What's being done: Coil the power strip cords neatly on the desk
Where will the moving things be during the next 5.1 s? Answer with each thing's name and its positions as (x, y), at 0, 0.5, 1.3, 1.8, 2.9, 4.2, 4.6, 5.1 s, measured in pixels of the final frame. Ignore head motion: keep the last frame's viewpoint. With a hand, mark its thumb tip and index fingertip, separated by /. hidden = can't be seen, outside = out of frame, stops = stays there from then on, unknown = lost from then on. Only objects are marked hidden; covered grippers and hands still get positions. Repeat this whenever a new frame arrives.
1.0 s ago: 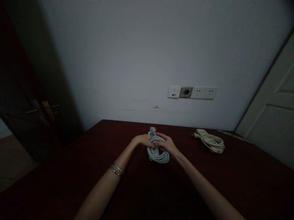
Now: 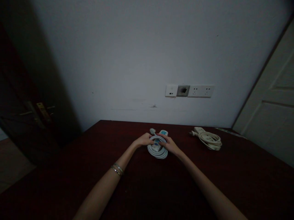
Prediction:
white and blue power strip with cord: (158, 144) (158, 144) (159, 138) (161, 133) (161, 131) (160, 132) (161, 133) (158, 132)
left hand: (152, 144)/(155, 144) (153, 145)/(156, 143) (156, 143)/(158, 138) (161, 129)/(162, 130) (159, 127)/(161, 129) (159, 129)/(159, 130) (161, 132)/(161, 131) (158, 131)/(158, 130)
right hand: (159, 143)/(156, 135) (160, 143)/(160, 136) (161, 136)/(165, 128) (163, 132)/(165, 124) (169, 127)/(167, 136) (162, 133)/(161, 130) (162, 133)/(162, 130) (162, 132)/(158, 132)

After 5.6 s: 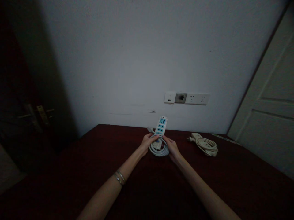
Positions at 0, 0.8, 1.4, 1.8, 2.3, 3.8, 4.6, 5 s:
white and blue power strip with cord: (159, 136) (160, 140) (170, 146) (176, 145) (199, 141) hidden (233, 148) (233, 148)
left hand: (159, 136)/(159, 135) (159, 137)/(160, 137) (169, 144)/(169, 144) (175, 143)/(175, 143) (178, 151)/(181, 155) (163, 157)/(166, 155) (163, 157)/(167, 156) (160, 154)/(163, 153)
right hand: (162, 136)/(160, 137) (167, 139)/(162, 141) (180, 152)/(178, 150) (181, 153)/(179, 152) (208, 149)/(208, 146) unknown

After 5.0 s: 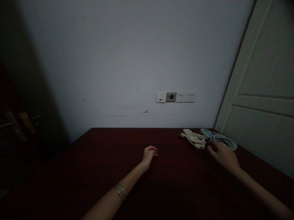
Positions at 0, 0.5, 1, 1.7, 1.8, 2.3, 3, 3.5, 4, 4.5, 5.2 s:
cream power strip with cord: (194, 138) (194, 138) (194, 138) (194, 138) (194, 138) (194, 138) (194, 138) (192, 137) (193, 137) (191, 135) (150, 137)
left hand: (154, 152)/(157, 150) (143, 146)/(145, 143) (145, 148)/(146, 144) (145, 149)/(146, 145) (145, 149)/(146, 145) (145, 149)/(146, 145) (145, 148)/(146, 144) (145, 148)/(146, 144) (145, 148)/(146, 144) (145, 148)/(146, 144) (150, 136)/(150, 135)
right hand: (208, 147)/(207, 144) (154, 154)/(153, 147) (155, 153)/(153, 149) (155, 154)/(153, 149) (155, 154)/(153, 149) (155, 154)/(153, 149) (157, 148)/(154, 144) (191, 133)/(195, 131) (191, 143)/(196, 139) (190, 140)/(193, 136) (154, 146)/(151, 136)

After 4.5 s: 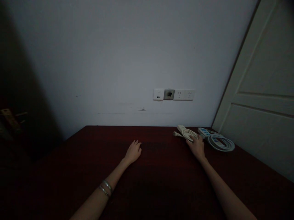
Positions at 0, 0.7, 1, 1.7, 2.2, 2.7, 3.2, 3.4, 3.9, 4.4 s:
white and blue power strip with cord: (215, 139) (215, 139) (215, 139) (213, 136) (214, 137) (192, 136) (160, 142) (159, 144) (157, 146) (148, 145)
cream power strip with cord: (188, 134) (144, 137) (141, 138) (133, 147) (134, 148) (133, 149) stops
left hand: (140, 148)/(141, 143) (145, 136)/(145, 135) (139, 138)/(139, 137) (133, 146)/(134, 144) (133, 146)/(134, 145) (132, 148)/(134, 146) (132, 149)/(131, 148) (132, 149)/(130, 148) (130, 151)/(127, 153) (128, 152)/(126, 153)
right hand: (187, 140)/(190, 136) (149, 147)/(146, 136) (151, 149)/(151, 133) (211, 142)/(218, 138) (212, 144)/(217, 144) (194, 143)/(198, 138) (163, 148)/(165, 140) (163, 149)/(164, 142) (165, 156)/(164, 148) (147, 142)/(147, 141)

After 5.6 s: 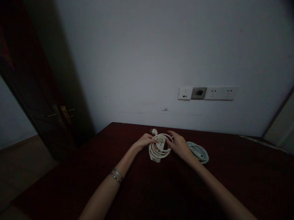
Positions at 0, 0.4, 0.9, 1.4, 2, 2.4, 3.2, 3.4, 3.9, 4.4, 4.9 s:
left hand: (159, 142)/(157, 145) (159, 139)/(159, 142) (160, 138)/(158, 142) (159, 138)/(156, 143) (161, 141)/(159, 144) (163, 146)/(161, 149) (161, 140)/(162, 140) (157, 138)/(158, 140) (149, 139)/(149, 139) (141, 133)/(142, 125) (176, 157)/(186, 146)
right hand: (167, 139)/(167, 133) (163, 146)/(164, 145) (166, 143)/(166, 144) (172, 139)/(171, 140) (177, 134)/(174, 135) (185, 125)/(183, 128) (206, 116)/(205, 118) (214, 114)/(214, 116) (253, 108)/(253, 111) (263, 102)/(258, 107) (248, 104)/(238, 112)

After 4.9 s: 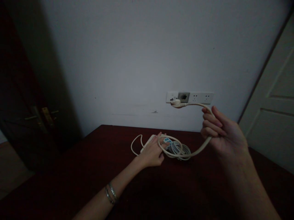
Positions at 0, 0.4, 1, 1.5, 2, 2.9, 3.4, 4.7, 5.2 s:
cream power strip with cord: (148, 144) (150, 146) (150, 148) (150, 147) (150, 147) (149, 146) (148, 147) (153, 153) (148, 152)
left hand: (162, 155)/(171, 145) (178, 169)/(175, 170) (153, 141)/(144, 149) (141, 138)/(133, 145) (142, 136)/(136, 142) (135, 132)/(131, 136) (138, 136)/(132, 144) (129, 117)/(130, 122) (117, 130)/(118, 133)
right hand: (212, 108)/(205, 113) (227, 109)/(223, 109) (281, 116)/(281, 110) (277, 124)/(279, 118) (270, 117)/(270, 114) (235, 111)/(234, 110) (252, 111)/(253, 109) (246, 111)/(245, 111) (182, 139)/(181, 145)

